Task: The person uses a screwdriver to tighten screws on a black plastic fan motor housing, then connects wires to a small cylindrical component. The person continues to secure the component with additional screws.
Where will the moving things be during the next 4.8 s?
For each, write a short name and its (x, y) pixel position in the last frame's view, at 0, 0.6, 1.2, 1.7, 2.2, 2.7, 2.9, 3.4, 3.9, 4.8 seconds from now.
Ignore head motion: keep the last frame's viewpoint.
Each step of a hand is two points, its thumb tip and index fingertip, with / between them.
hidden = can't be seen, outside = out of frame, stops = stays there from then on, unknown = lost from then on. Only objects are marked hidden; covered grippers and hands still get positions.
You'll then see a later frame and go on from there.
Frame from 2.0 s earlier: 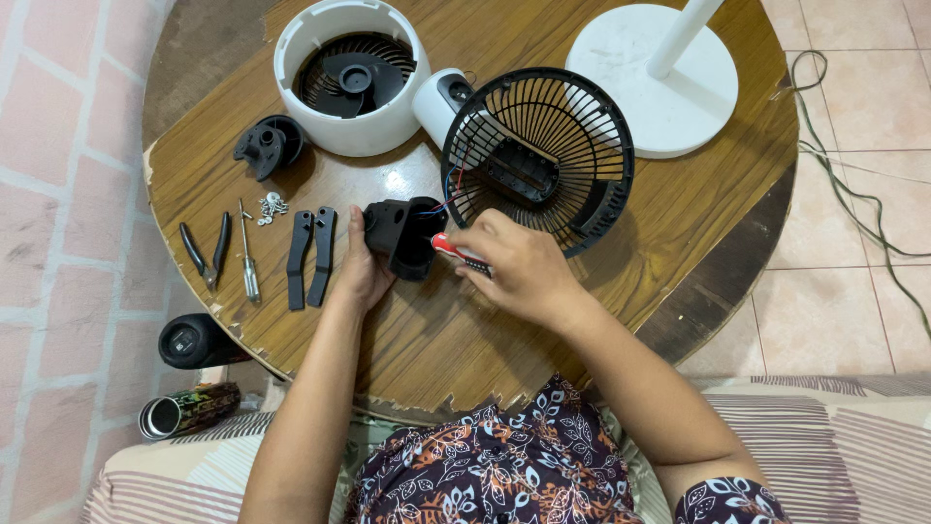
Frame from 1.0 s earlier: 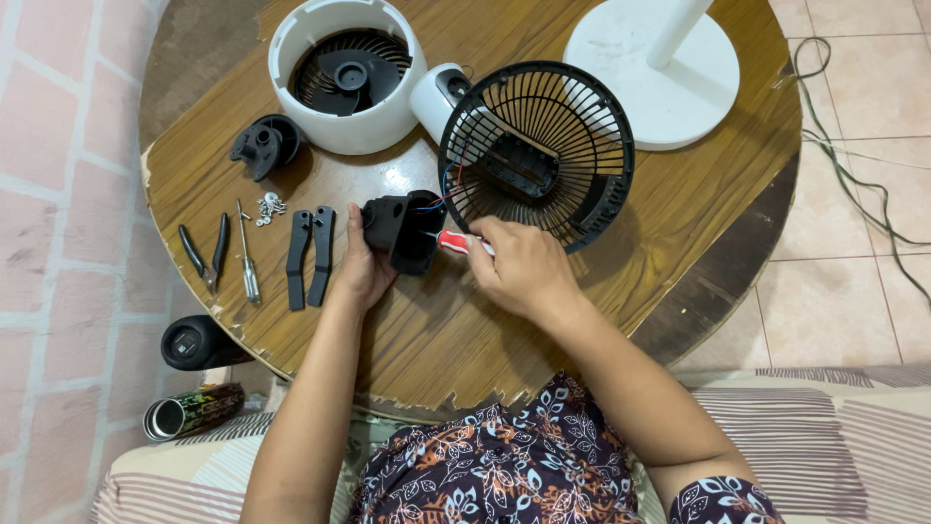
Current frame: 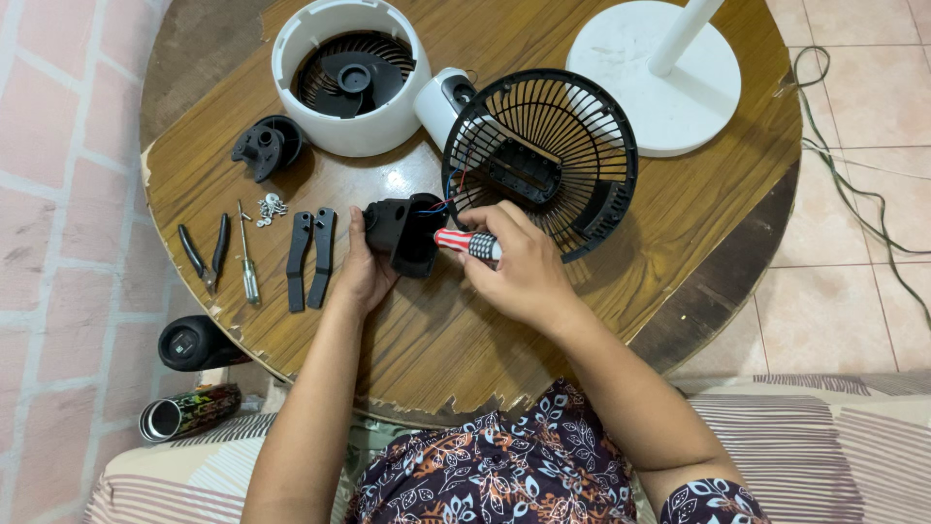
right hand: (468, 257)/(469, 222) (467, 252)/(473, 211) (469, 239)/(475, 217) (472, 259)/(461, 208) (480, 255)/(465, 212) (471, 238)/(477, 204) (477, 246)/(477, 202) (471, 234)/(480, 215) (486, 256)/(458, 207) (462, 245)/(483, 202)

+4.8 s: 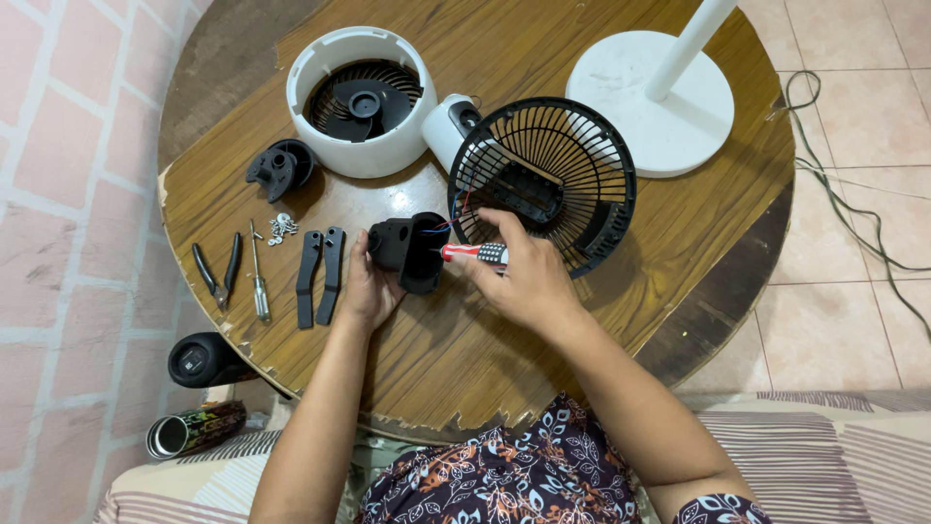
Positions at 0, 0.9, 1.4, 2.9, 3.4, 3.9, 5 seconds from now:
right hand: (465, 261)/(485, 219) (473, 269)/(473, 231) (473, 262)/(489, 219) (471, 252)/(487, 210) (470, 269)/(461, 217) (471, 264)/(469, 221) (466, 263)/(476, 202)

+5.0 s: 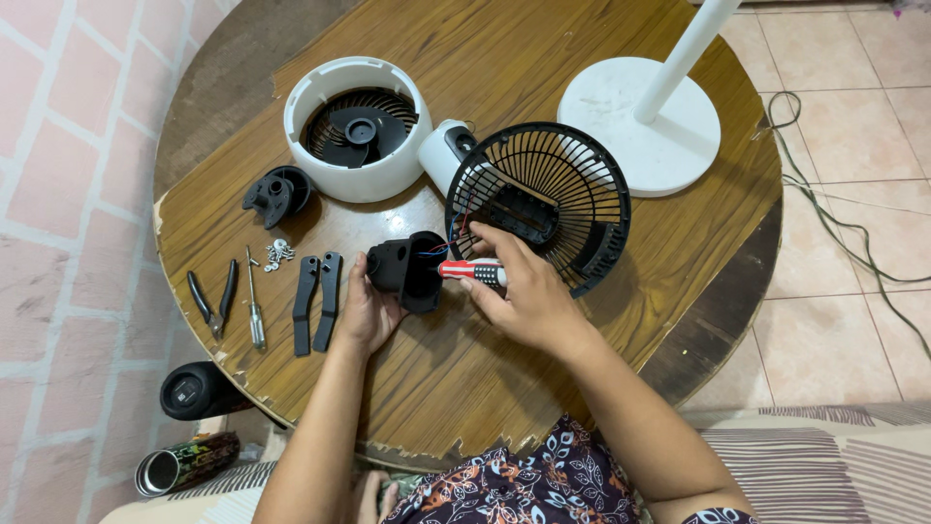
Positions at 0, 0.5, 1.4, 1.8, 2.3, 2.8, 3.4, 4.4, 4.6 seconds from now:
right hand: (466, 284)/(475, 224) (473, 281)/(475, 226) (473, 288)/(471, 236) (478, 273)/(481, 232) (481, 265)/(483, 235) (492, 282)/(471, 235) (474, 267)/(480, 239) (465, 271)/(477, 227) (473, 273)/(473, 229)

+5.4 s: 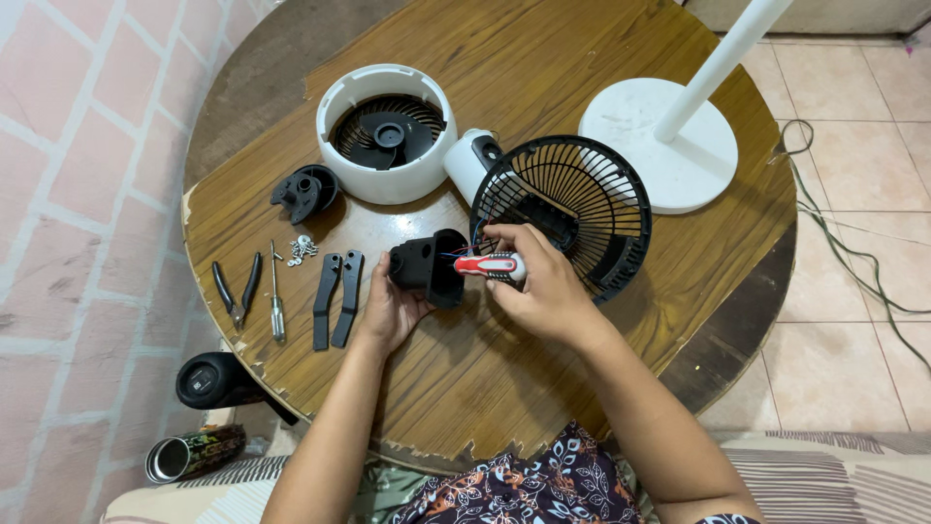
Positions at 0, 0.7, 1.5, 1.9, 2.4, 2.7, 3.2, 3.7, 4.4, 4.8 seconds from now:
right hand: (491, 281)/(489, 229) (492, 283)/(491, 232) (494, 262)/(504, 243) (493, 279)/(485, 236) (503, 279)/(486, 238) (494, 264)/(511, 228) (489, 283)/(488, 237) (500, 282)/(487, 239) (493, 285)/(481, 241) (491, 278)/(497, 239)

